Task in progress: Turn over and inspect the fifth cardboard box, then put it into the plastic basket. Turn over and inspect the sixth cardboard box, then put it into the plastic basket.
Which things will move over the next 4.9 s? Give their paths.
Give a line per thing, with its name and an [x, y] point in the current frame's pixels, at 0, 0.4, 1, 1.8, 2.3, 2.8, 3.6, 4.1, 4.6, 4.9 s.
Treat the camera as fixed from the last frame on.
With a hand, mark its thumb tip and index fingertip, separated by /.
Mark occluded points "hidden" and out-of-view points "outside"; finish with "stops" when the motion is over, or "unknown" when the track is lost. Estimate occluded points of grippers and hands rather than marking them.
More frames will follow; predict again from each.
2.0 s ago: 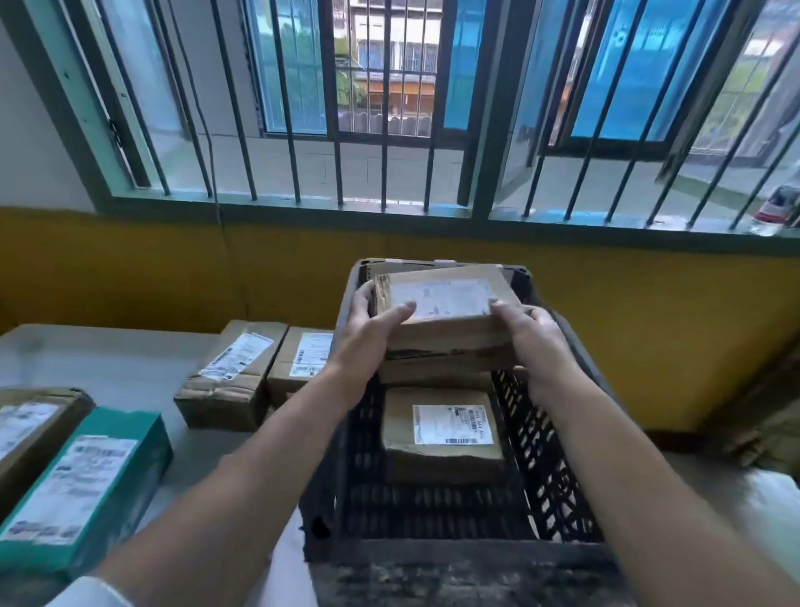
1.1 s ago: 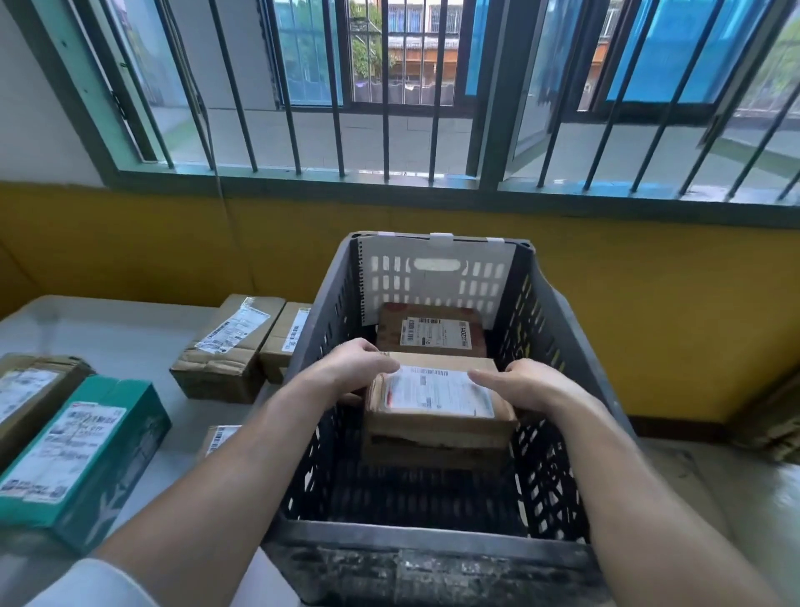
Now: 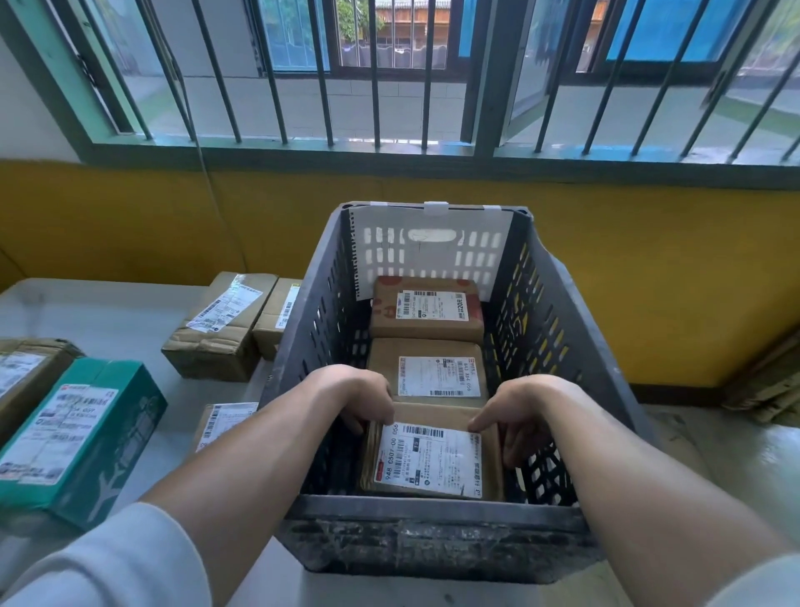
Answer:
small narrow brown cardboard box: [225, 424] [225, 424] [225, 424] [225, 424] [196, 446] [182, 376] [114, 286] [110, 284] [99, 285] [102, 284]
left hand: [388, 416]/[390, 409] [388, 424]/[386, 419] [420, 335]/[421, 331] [188, 305]/[196, 300] [199, 394]/[208, 400] [189, 364]/[198, 348] [143, 303]/[136, 266] [140, 311]/[142, 266] [131, 312]/[139, 264] [134, 319]/[136, 266]
right hand: [468, 427]/[495, 426] [480, 423]/[490, 426] [437, 336]/[444, 348] [164, 277]/[186, 264] [225, 402]/[265, 389] [225, 365]/[214, 366] [162, 305]/[191, 273] [139, 313]/[194, 274] [125, 299]/[197, 269] [132, 300]/[200, 273]

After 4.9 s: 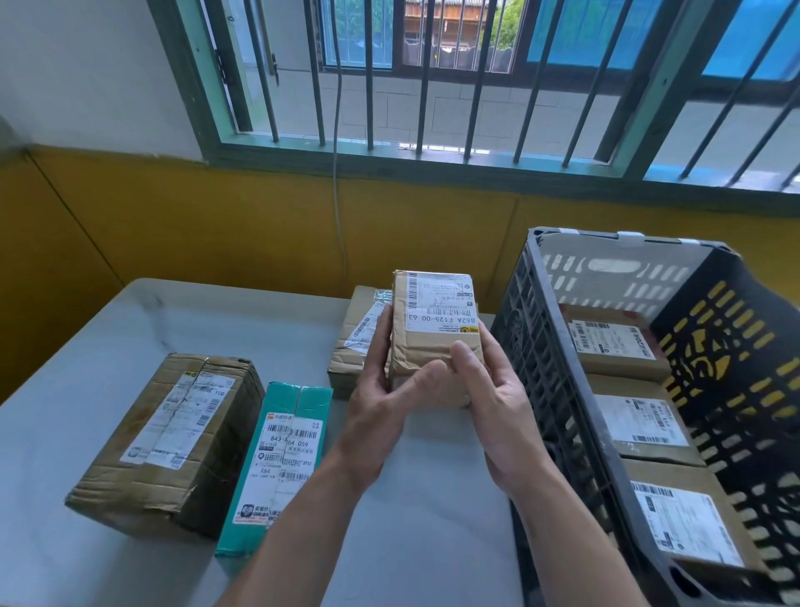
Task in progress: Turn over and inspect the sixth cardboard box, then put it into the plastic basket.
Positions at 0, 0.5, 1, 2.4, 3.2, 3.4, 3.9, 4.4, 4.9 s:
left hand: [443, 369]/[407, 303] [441, 364]/[415, 306] [446, 365]/[414, 308] [437, 350]/[398, 307] [423, 348]/[400, 311] [419, 348]/[396, 311] [415, 351]/[399, 311] [417, 349]/[396, 310] [415, 353]/[391, 318]
right hand: [445, 349]/[463, 311] [457, 351]/[463, 313] [452, 353]/[458, 313] [453, 352]/[457, 314] [448, 351]/[455, 320] [442, 351]/[453, 326] [447, 347]/[451, 318] [455, 347]/[455, 322] [445, 351]/[454, 337]

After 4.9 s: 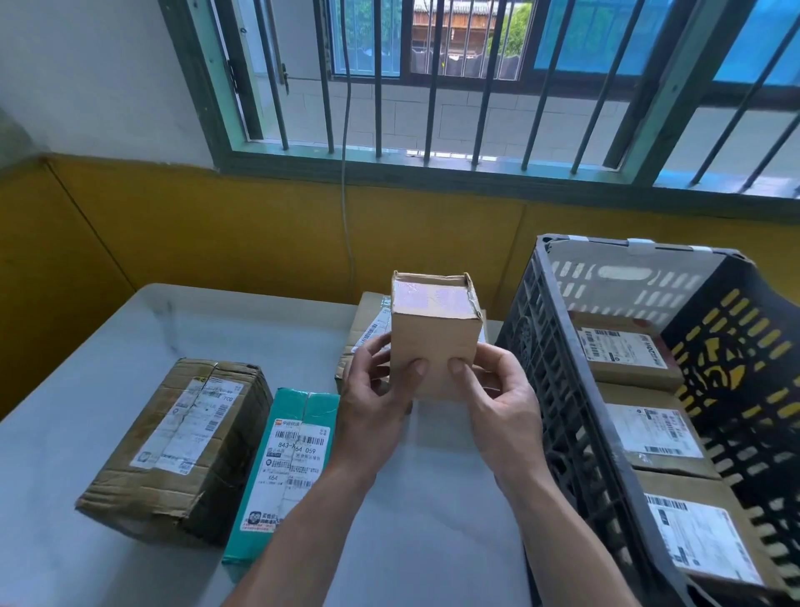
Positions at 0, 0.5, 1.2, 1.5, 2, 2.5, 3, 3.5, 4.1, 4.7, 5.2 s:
small narrow brown cardboard box: [435, 335] [425, 332] [428, 322] [426, 332] [430, 337] [434, 343] [424, 341] [419, 374] [426, 381] [430, 363] [430, 359]
left hand: [424, 361]/[400, 326] [414, 358]/[390, 328] [414, 362]/[394, 333] [413, 364]/[392, 329] [412, 367]/[391, 328] [418, 365]/[401, 325] [414, 362]/[390, 321] [393, 352]/[376, 325] [423, 364]/[387, 324] [421, 370]/[399, 327] [430, 370]/[401, 323]
right hand: [454, 359]/[463, 344] [452, 359]/[462, 338] [447, 364]/[461, 335] [446, 362]/[461, 332] [453, 356]/[463, 336] [451, 358]/[464, 326] [442, 365]/[458, 324] [436, 366]/[438, 339] [444, 369]/[463, 338] [450, 371]/[460, 328] [450, 359]/[464, 324]

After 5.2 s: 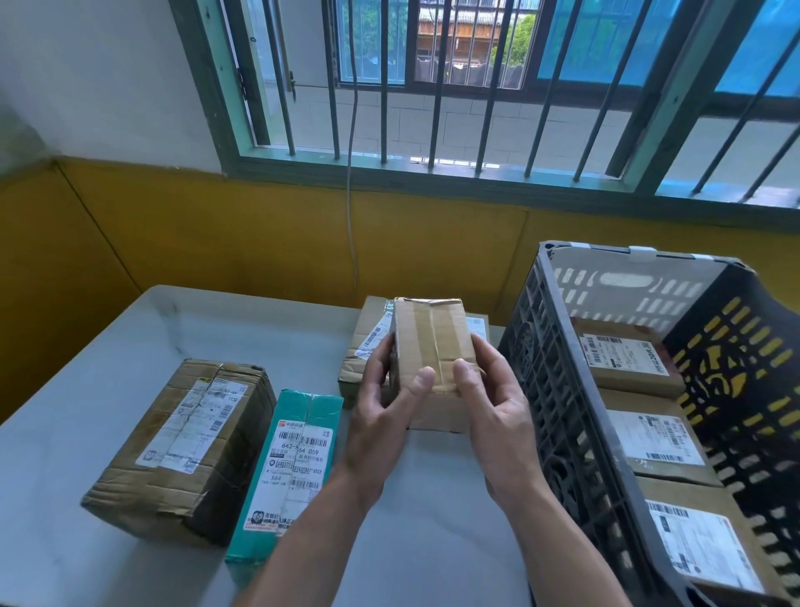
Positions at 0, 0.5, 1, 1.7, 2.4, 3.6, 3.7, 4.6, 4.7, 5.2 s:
small narrow brown cardboard box: [432, 362] [430, 359] [435, 357] [437, 345] [435, 356] [432, 349] [433, 349] [422, 350] [413, 347] [420, 388]
left hand: [433, 372]/[404, 326] [433, 375]/[412, 331] [428, 375]/[404, 334] [438, 372]/[406, 332] [424, 378]/[404, 341] [413, 372]/[396, 345] [412, 371]/[400, 341] [458, 379]/[398, 334] [436, 381]/[395, 333] [407, 411]/[373, 321]
right hand: [453, 361]/[467, 328] [445, 373]/[457, 332] [447, 366]/[457, 333] [455, 361]/[463, 332] [453, 368]/[463, 349] [440, 374]/[457, 341] [437, 376]/[458, 346] [425, 393]/[450, 352] [423, 387]/[443, 356] [462, 352]/[462, 339]

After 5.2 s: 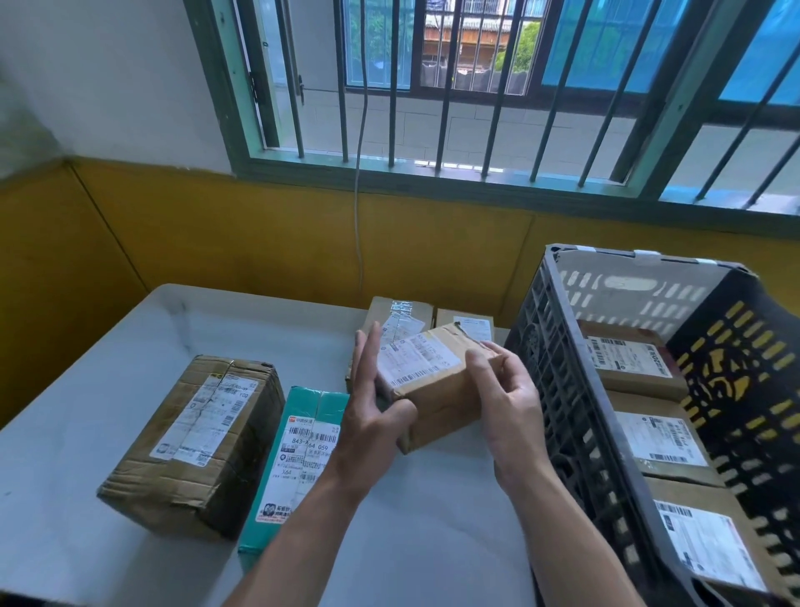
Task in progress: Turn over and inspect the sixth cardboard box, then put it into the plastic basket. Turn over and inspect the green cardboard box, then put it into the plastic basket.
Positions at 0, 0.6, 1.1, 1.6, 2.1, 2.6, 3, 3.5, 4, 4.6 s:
small narrow brown cardboard box: [431, 384] [411, 369] [583, 306] [678, 307] [622, 317] [588, 315] [595, 315] [611, 314] stops
left hand: [419, 407]/[386, 318] [380, 368]/[350, 314] [558, 303]/[509, 242] [677, 289]/[633, 251] [635, 311]/[606, 292] [600, 323]/[570, 300] [608, 326]/[577, 295] [636, 308]/[625, 284] [571, 289]/[585, 273] [363, 355]/[373, 343]
right hand: [472, 350]/[472, 337] [457, 365]/[464, 344] [652, 299]/[656, 276] [751, 303]/[744, 292] [670, 315]/[664, 308] [634, 313]/[627, 308] [639, 316]/[636, 306] [649, 304]/[644, 291] [579, 283]/[576, 271] [391, 364]/[391, 352]

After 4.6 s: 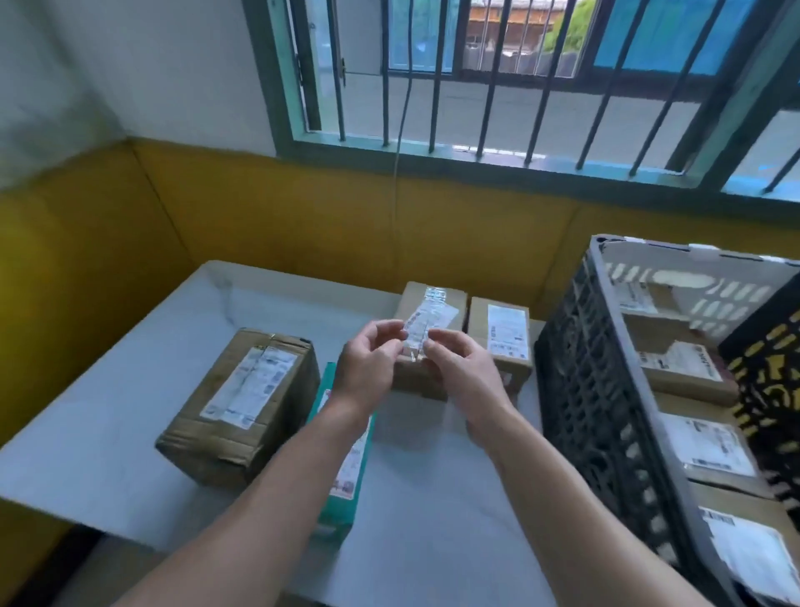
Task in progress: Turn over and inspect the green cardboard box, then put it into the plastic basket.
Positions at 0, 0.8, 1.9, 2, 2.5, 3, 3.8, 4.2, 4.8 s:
green cardboard box: [344, 457] [333, 445] [403, 362] [404, 355] [409, 343] [402, 335] [399, 333] [398, 338] [402, 328]
left hand: [396, 336]/[407, 325] [332, 395]/[335, 380] [390, 360]/[375, 306] [390, 353]/[379, 303] [382, 349]/[378, 312] [372, 343]/[375, 303] [386, 361]/[371, 300] [385, 352]/[369, 299] [385, 327]/[366, 282]
right hand: [423, 346]/[423, 335] [344, 419]/[345, 411] [400, 353]/[429, 324] [398, 355]/[430, 325] [407, 369]/[428, 328] [397, 366]/[429, 322] [393, 346]/[432, 308] [393, 343]/[427, 313] [396, 323]/[429, 295]

